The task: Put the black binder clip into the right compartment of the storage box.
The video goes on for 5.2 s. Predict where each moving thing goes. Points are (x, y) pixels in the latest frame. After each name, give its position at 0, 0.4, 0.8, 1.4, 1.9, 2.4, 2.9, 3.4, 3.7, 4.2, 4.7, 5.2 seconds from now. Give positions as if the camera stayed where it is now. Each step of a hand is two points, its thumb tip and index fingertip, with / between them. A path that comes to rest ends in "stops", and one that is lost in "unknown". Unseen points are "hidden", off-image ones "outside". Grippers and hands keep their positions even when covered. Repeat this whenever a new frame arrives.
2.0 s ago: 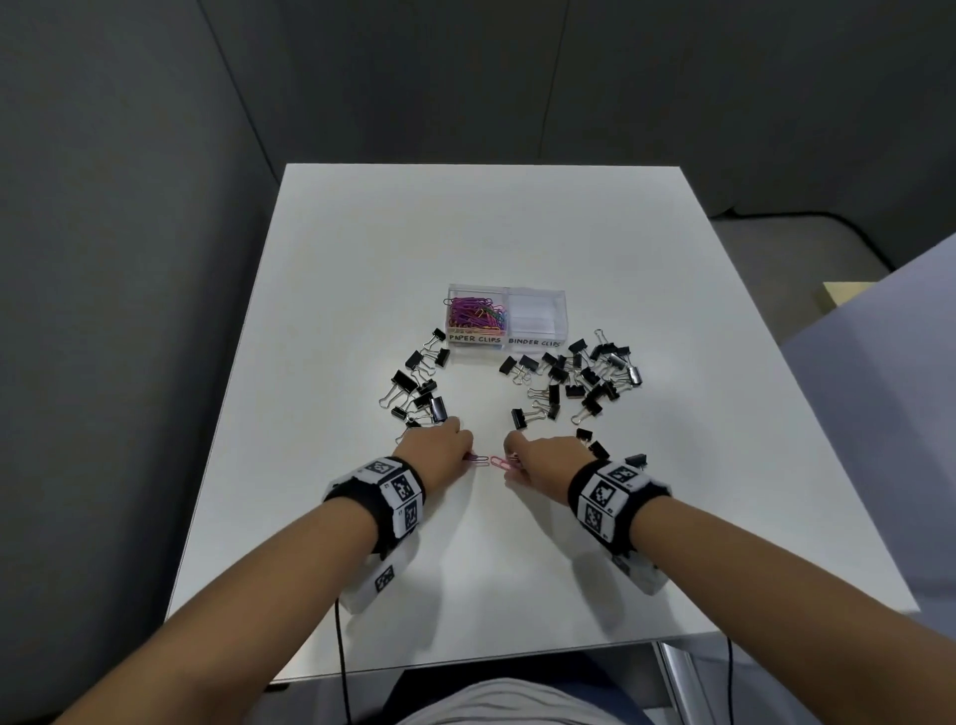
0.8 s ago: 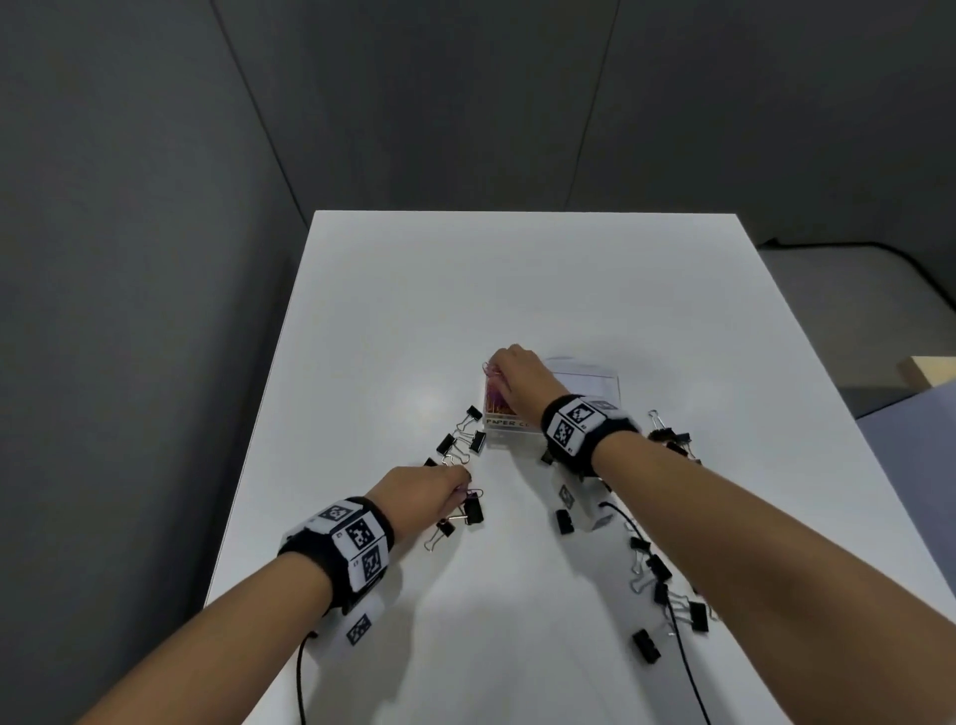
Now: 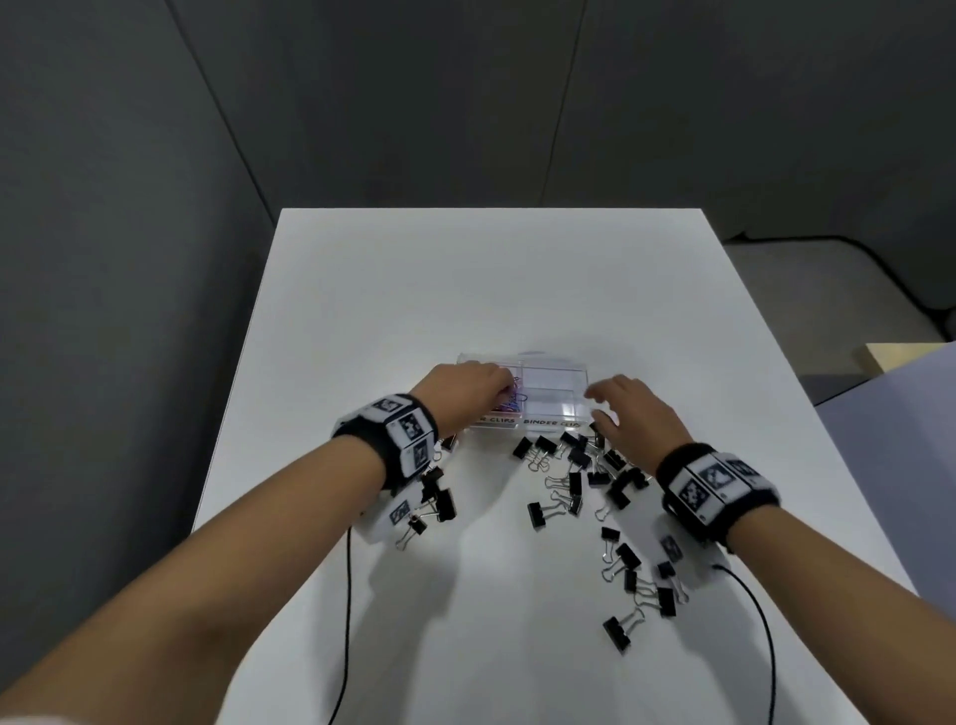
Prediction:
black binder clip: (618, 631) (618, 631) (618, 631) (618, 631) (573, 593) (578, 617) stops
left hand: (509, 384)/(507, 381) (514, 395)/(516, 383) (465, 416)/(459, 393) (474, 498)/(459, 448) (508, 540)/(499, 483) (447, 472)/(450, 419) (489, 474)/(473, 432) (525, 530)/(515, 465) (525, 531)/(510, 470) (522, 518)/(514, 472) (519, 505)/(510, 493) (523, 518)/(515, 499)
right hand: (594, 407)/(584, 391) (641, 473)/(637, 452) (638, 521)/(669, 483) (578, 505)/(591, 465) (598, 556)/(602, 509) (601, 459)/(613, 421) (596, 548)/(599, 459) (590, 536)/(590, 472) (588, 509)/(594, 480) (595, 505)/(602, 489) (579, 513)/(580, 481) (594, 501)/(589, 490)

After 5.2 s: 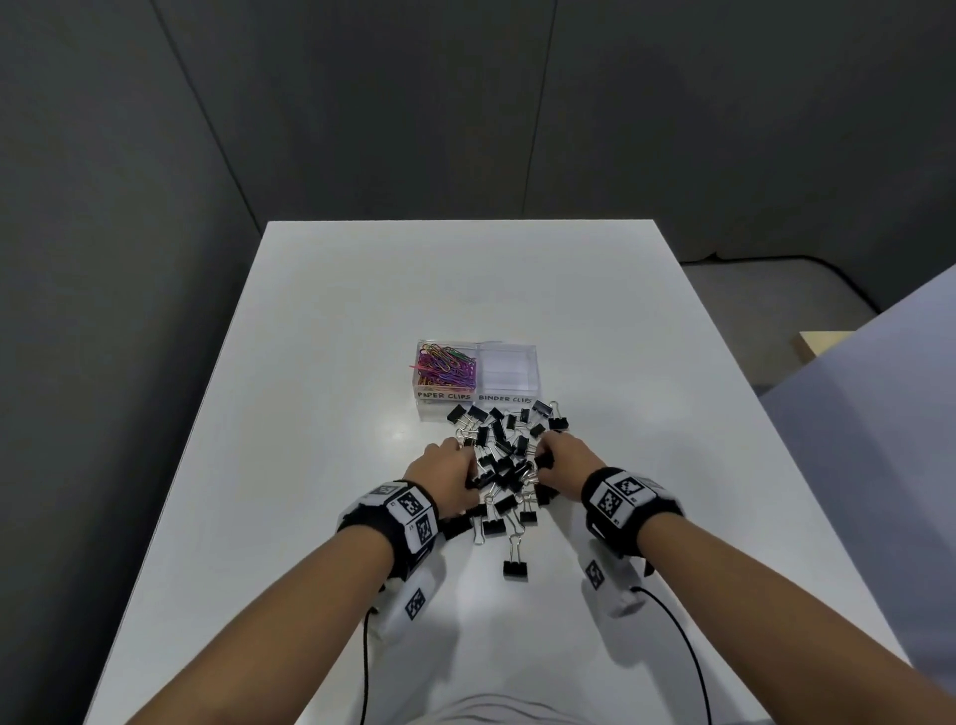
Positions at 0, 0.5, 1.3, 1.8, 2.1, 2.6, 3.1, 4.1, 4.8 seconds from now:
black binder clip: hidden (563, 449) (555, 462) (579, 382) (535, 341) (501, 370) (501, 370) (501, 370) hidden
black binder clip: hidden hidden hidden hidden hidden hidden (548, 442) (553, 449) (505, 354)
black binder clip: hidden hidden hidden hidden hidden hidden hidden (465, 443) (459, 424)
left hand: (476, 483)/(470, 468) (456, 467)/(463, 460) (474, 453)/(491, 449) (516, 366)/(527, 362) (506, 362)/(508, 368) (485, 451)/(491, 405) (483, 455)/(475, 426) (452, 440)/(468, 433) (455, 427)/(464, 415)
right hand: (542, 468)/(537, 457) (559, 455)/(553, 452) (545, 476)/(565, 475) (575, 389)/(573, 385) (531, 346)/(535, 345) (560, 429)/(562, 397) (543, 461)/(535, 406) (553, 455)/(551, 446) (508, 353)/(504, 338)

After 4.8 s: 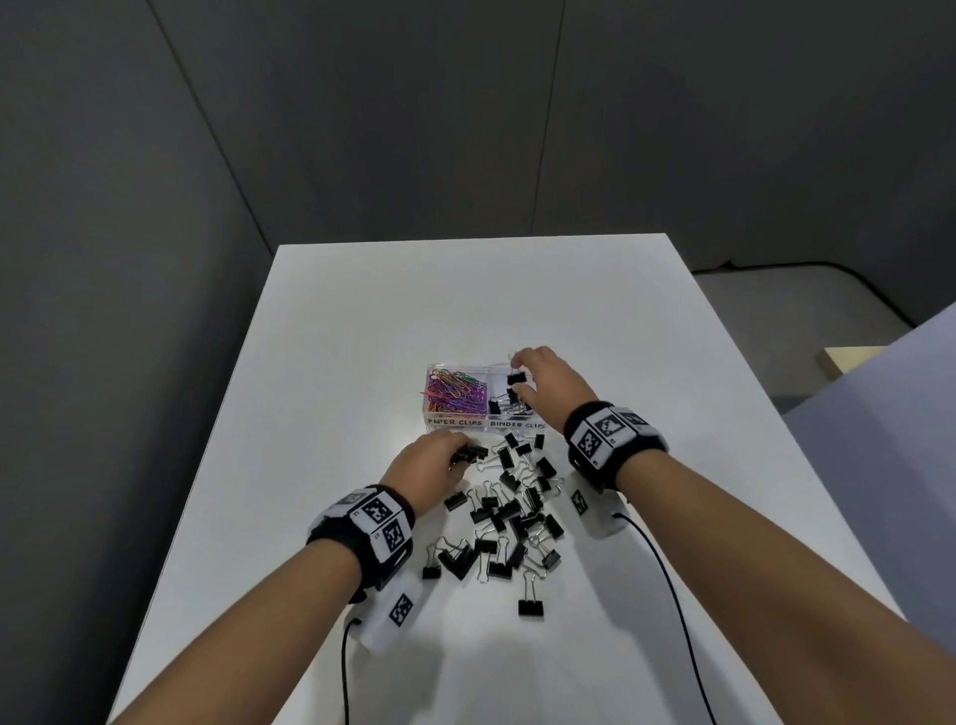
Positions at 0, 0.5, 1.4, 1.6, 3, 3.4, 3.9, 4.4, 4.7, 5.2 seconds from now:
black binder clip: (471, 453) (519, 375) hidden hidden hidden hidden hidden hidden hidden hidden
black binder clip: hidden hidden hidden hidden (543, 475) (562, 467) (551, 467) (557, 447) (527, 369) hidden
left hand: (466, 456)/(475, 443) (495, 374)/(509, 364) (492, 471)/(501, 452) (490, 466)/(505, 438) (496, 480)/(496, 455) (481, 465)/(491, 456) (518, 485)/(519, 449) (496, 471)/(488, 467) (497, 405)/(487, 408) (527, 381)/(520, 373)
right hand: (520, 379)/(515, 363) (563, 466)/(552, 450) (538, 484)/(537, 467) (539, 478)/(537, 466) (544, 479)/(541, 461) (552, 473)/(549, 452) (547, 473)/(548, 458) (544, 453)/(549, 448) (516, 376)/(519, 361) (581, 423)/(569, 408)

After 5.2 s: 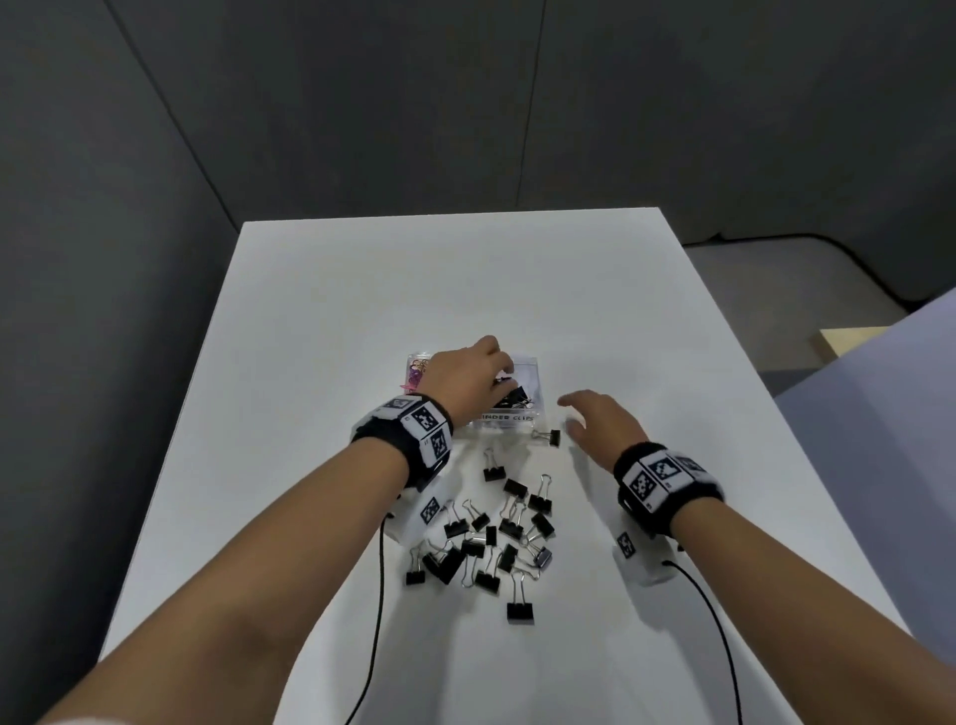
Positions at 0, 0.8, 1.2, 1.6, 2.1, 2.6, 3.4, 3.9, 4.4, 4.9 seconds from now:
black binder clip: (515, 489) (515, 489) (515, 489) (515, 489) (515, 489) (498, 491) (508, 384) hidden hidden hidden
black binder clip: (539, 504) (539, 504) (540, 504) (530, 489) (539, 470) hidden hidden hidden hidden hidden
left hand: (515, 374)/(507, 364) (474, 473)/(464, 465) (418, 501)/(416, 476) (448, 492)/(427, 472) (435, 492)/(437, 494) (456, 537)/(453, 495) (468, 392)/(460, 395) (524, 387)/(527, 374) (473, 542)/(492, 507) (450, 483)/(465, 476)
right hand: (571, 415)/(558, 399) (571, 478)/(568, 480) (550, 492)/(566, 489) (526, 495)/(540, 478) (548, 478)/(543, 468) (507, 496)/(496, 473) (508, 387)/(498, 347) (549, 486)/(538, 465) (544, 542)/(521, 500) (536, 494)/(538, 487)

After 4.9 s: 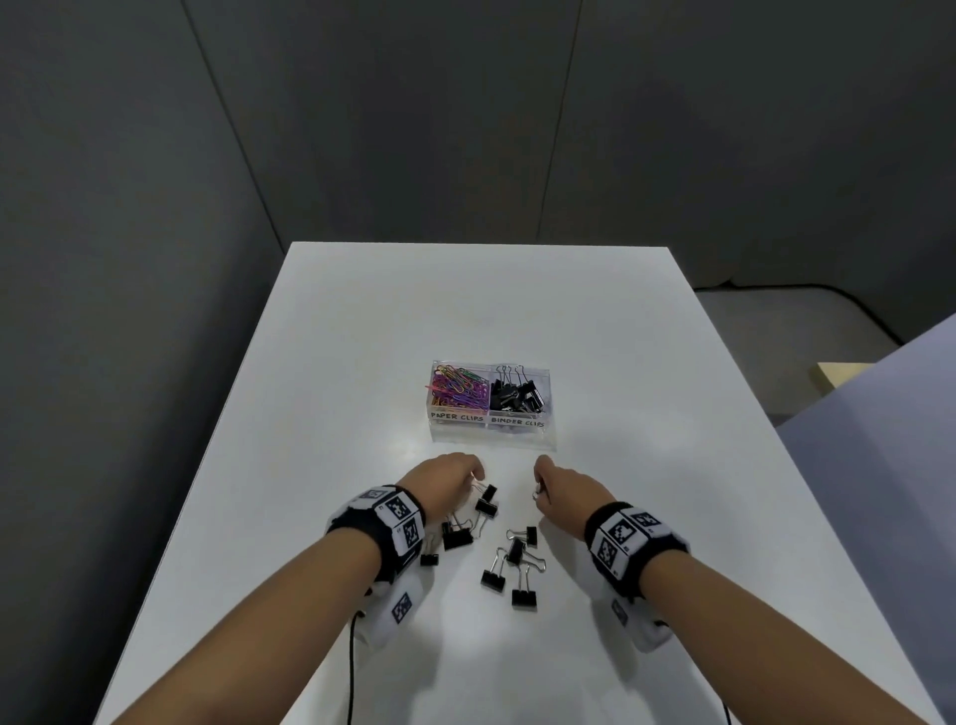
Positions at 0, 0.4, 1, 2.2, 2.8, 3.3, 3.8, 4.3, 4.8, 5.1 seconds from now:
black binder clip: (493, 578) (493, 578) (493, 578) (493, 578) (493, 578) (513, 539) hidden hidden hidden hidden
black binder clip: (515, 552) (515, 552) (515, 552) (515, 552) (515, 552) (515, 509) (526, 495) hidden hidden hidden
black binder clip: (457, 537) (457, 537) (469, 517) (516, 384) hidden hidden hidden hidden hidden hidden
black binder clip: (429, 559) (429, 559) (429, 559) (429, 559) (429, 559) (435, 530) (442, 503) hidden hidden hidden
black binder clip: (490, 492) (460, 493) (458, 472) (458, 472) (458, 472) (456, 500) (459, 493) (458, 495) (456, 476) hidden
left hand: (465, 475)/(478, 472) (472, 510)/(460, 482) (464, 520)/(470, 495) (513, 387)/(524, 380) (481, 491)/(494, 455) (458, 505)/(474, 481) (452, 513)/(470, 476) (450, 501)/(458, 480) (444, 482)/(452, 478) (442, 488)/(442, 493)
right hand: (544, 491)/(545, 485) (565, 473)/(563, 491) (528, 540)/(527, 515) (555, 402)/(546, 381) (522, 557)/(520, 501) (508, 544)/(507, 498) (525, 497)/(529, 487) (537, 520)/(543, 502) (541, 477)/(539, 478) (486, 510)/(481, 489)

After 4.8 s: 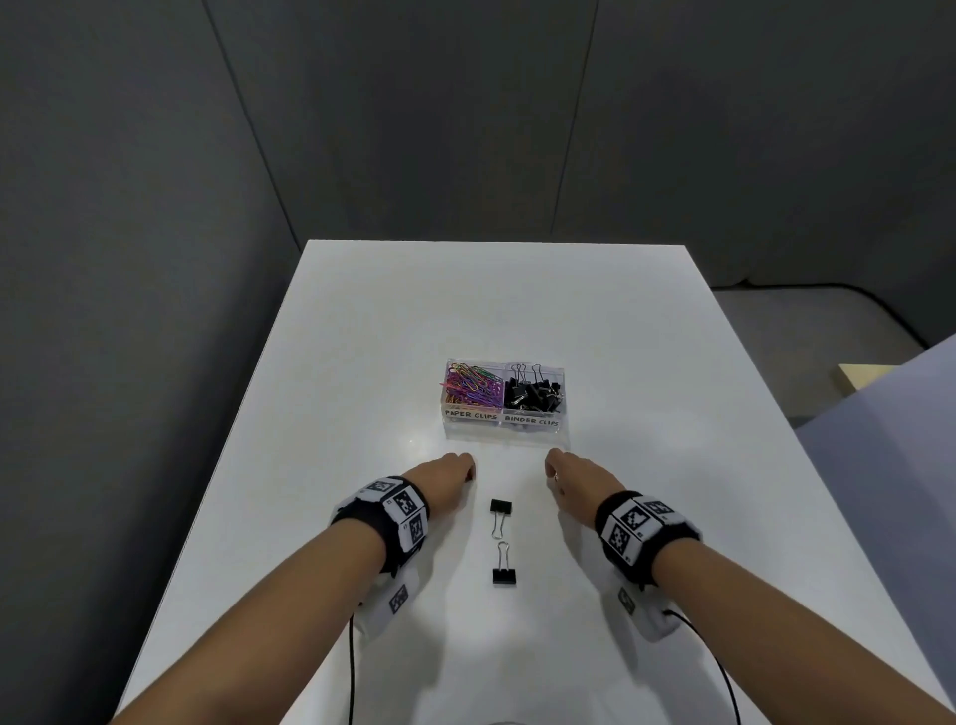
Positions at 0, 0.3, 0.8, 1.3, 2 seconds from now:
black binder clip: (505, 573) (505, 573) (497, 541) (490, 513) hidden
black binder clip: (500, 510) (501, 507) (538, 512) (556, 500) hidden
left hand: (457, 479)/(465, 475) (456, 485)/(456, 491) (514, 550)/(493, 542) (504, 494)/(486, 498) (498, 359)/(487, 372)
right hand: (555, 476)/(552, 477) (499, 507)/(494, 487) (541, 509)/(547, 495) (562, 506)/(572, 503) (519, 380)/(518, 373)

